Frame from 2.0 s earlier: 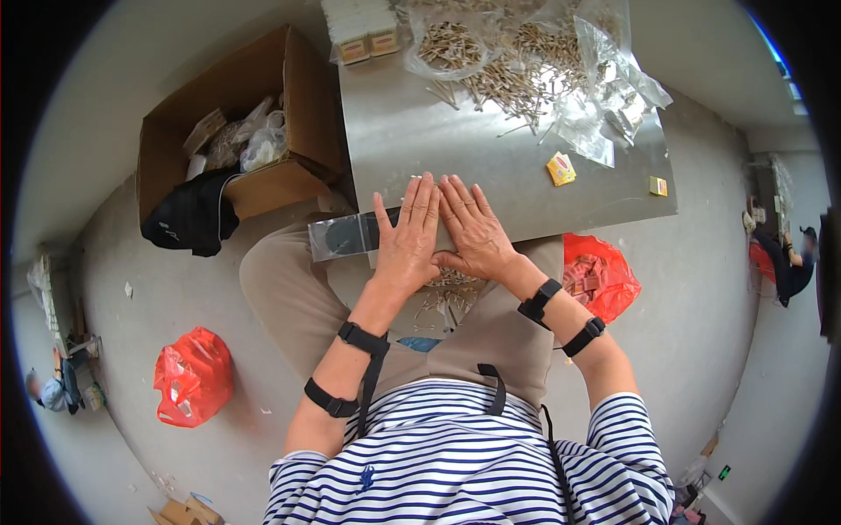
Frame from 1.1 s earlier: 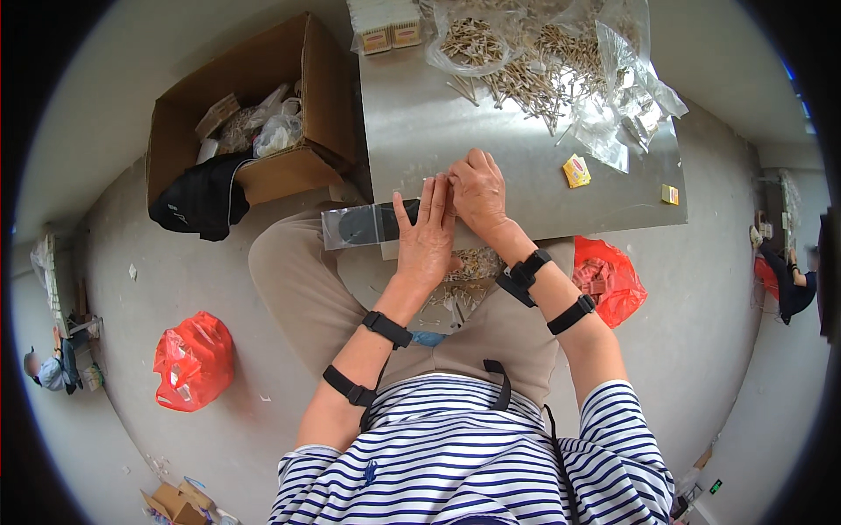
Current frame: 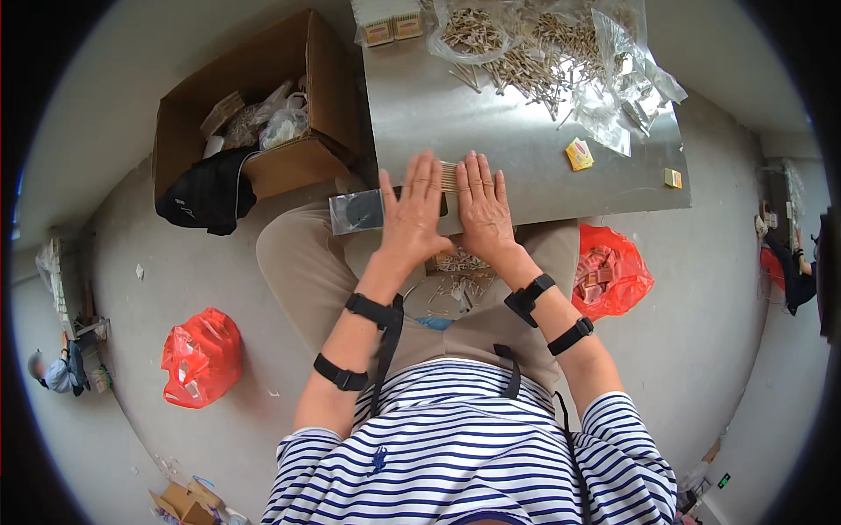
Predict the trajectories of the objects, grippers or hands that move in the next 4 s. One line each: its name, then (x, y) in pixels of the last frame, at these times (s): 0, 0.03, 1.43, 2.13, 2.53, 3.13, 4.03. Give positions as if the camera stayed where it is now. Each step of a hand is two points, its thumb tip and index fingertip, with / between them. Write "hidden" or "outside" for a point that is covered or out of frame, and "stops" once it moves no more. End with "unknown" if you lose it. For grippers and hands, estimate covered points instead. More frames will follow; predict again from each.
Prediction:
row of cotton swabs: (447, 177) (445, 177) (422, 184) (427, 196) stops
left hand: (445, 247)/(434, 163) (443, 250)/(427, 161) (436, 251)/(407, 171) (427, 248)/(421, 177) (420, 261)/(406, 207) (424, 255)/(413, 207) (428, 252)/(413, 205)
right hand: (457, 228)/(463, 163) (456, 229)/(463, 163) (439, 229)/(437, 168) (433, 235)/(432, 175) (432, 237)/(433, 174) unknown

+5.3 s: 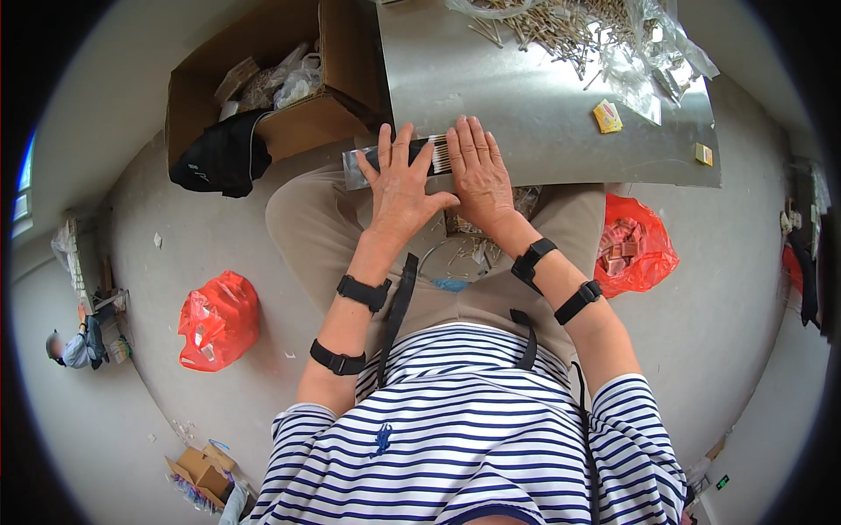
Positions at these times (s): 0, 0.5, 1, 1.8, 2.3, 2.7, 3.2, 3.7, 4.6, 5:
row of cotton swabs: (448, 154) (446, 155) (443, 156) (439, 156) (437, 156) (425, 157) (407, 159) (397, 163) stops
small clear plastic bag: (374, 165) (375, 166) (373, 165) (380, 164) (395, 160) (377, 163) (379, 162) (394, 165) stops
left hand: (451, 201)/(431, 147) (449, 220)/(421, 141) (425, 193)/(404, 141) (390, 135)/(376, 142) (415, 159)/(393, 165) (407, 152)/(398, 156) (399, 155)/(391, 162) (383, 131)/(386, 156) (347, 142)/(343, 150) (378, 154)/(371, 159)

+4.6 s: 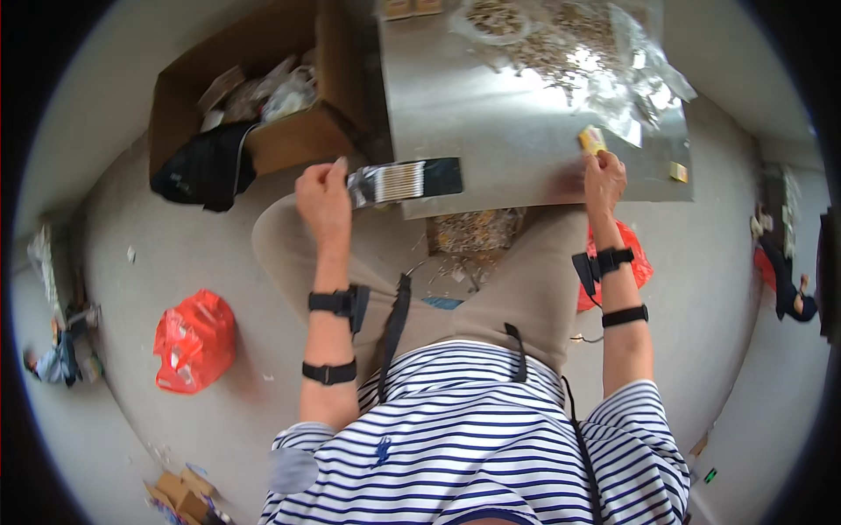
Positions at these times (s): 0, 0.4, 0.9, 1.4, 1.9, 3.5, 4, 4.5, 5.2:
yellow label card: (591, 139) (572, 143) (557, 144) (434, 211) (418, 184) (400, 182) stops
left hand: (339, 162)/(334, 170) (373, 176)/(366, 180) (467, 179)/(461, 176) (433, 210)/(431, 213) (358, 158)/(358, 175) (376, 152)/(375, 177) (376, 153)/(375, 178) (369, 156)/(370, 175) (472, 149)/(456, 125)
right hand: (580, 151)/(593, 153) (577, 138)/(587, 144) (561, 152)/(559, 153) (446, 209)/(450, 211) (429, 179)/(438, 187) (412, 185)/(423, 186) (411, 227)/(431, 163) (409, 233)/(427, 161) (540, 176)/(563, 137)

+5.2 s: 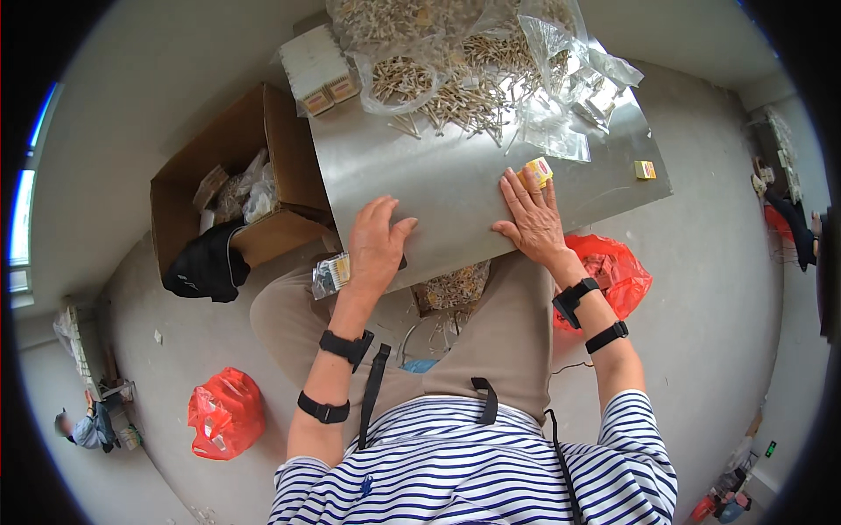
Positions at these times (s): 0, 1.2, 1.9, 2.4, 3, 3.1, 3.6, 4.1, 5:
white paper scrap: hidden (428, 123) (389, 121) (398, 155) (397, 101) (410, 105) (396, 105) (467, 332) hidden
left hand: (409, 222)/(391, 202) (424, 132)/(421, 127) (394, 128)/(387, 121) (403, 162)/(398, 154) (402, 109)/(394, 91) (413, 109)/(408, 94) (405, 110)/(406, 108) (463, 315)/(466, 309) (405, 157)/(408, 132)
right hand: (493, 224)/(508, 177) (454, 115)/(451, 102) (447, 86)/(444, 80) (442, 91)/(439, 85) (456, 100)/(458, 95) (456, 102)/(460, 98) (441, 109)/(440, 102) (489, 153)/(491, 151) (452, 153)/(447, 142)

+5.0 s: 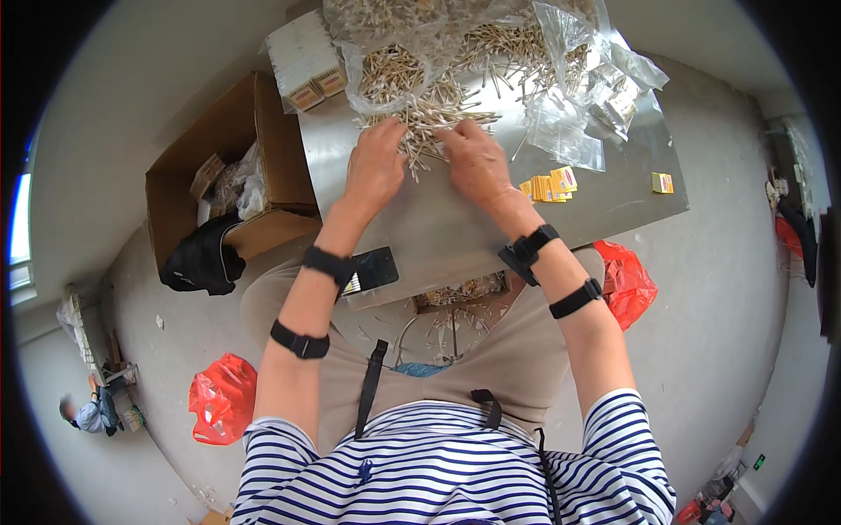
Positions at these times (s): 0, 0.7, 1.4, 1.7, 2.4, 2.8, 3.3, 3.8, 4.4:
left hand: (404, 157)/(408, 129) (414, 211)/(419, 178) (394, 212)/(400, 184) (386, 199)/(386, 179) (386, 219)/(382, 219) (376, 223)/(375, 221) (372, 200)/(365, 199) (403, 260)/(392, 229) (417, 264)/(390, 223)
right hand: (456, 153)/(451, 141) (447, 162)/(431, 142) (449, 168)/(442, 155) (441, 183)/(447, 176) (428, 207)/(429, 207) (428, 171)/(424, 168) (414, 222)/(415, 220) (378, 184)/(378, 179) (396, 187)/(389, 181)

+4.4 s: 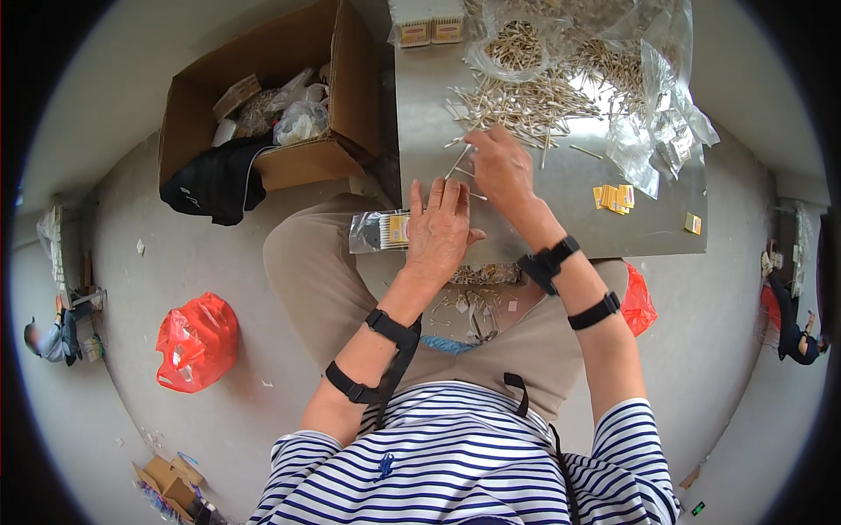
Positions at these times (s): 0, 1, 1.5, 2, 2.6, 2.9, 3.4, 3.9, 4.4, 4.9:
right hand: (477, 154)/(472, 145) (480, 159)/(484, 152) (509, 175)/(506, 170) (509, 189)/(508, 186) (479, 186)/(480, 178) (487, 184)/(487, 179) (490, 163)/(486, 156) (484, 174)/(478, 170) (506, 164)/(505, 160) (468, 145)/(468, 138)

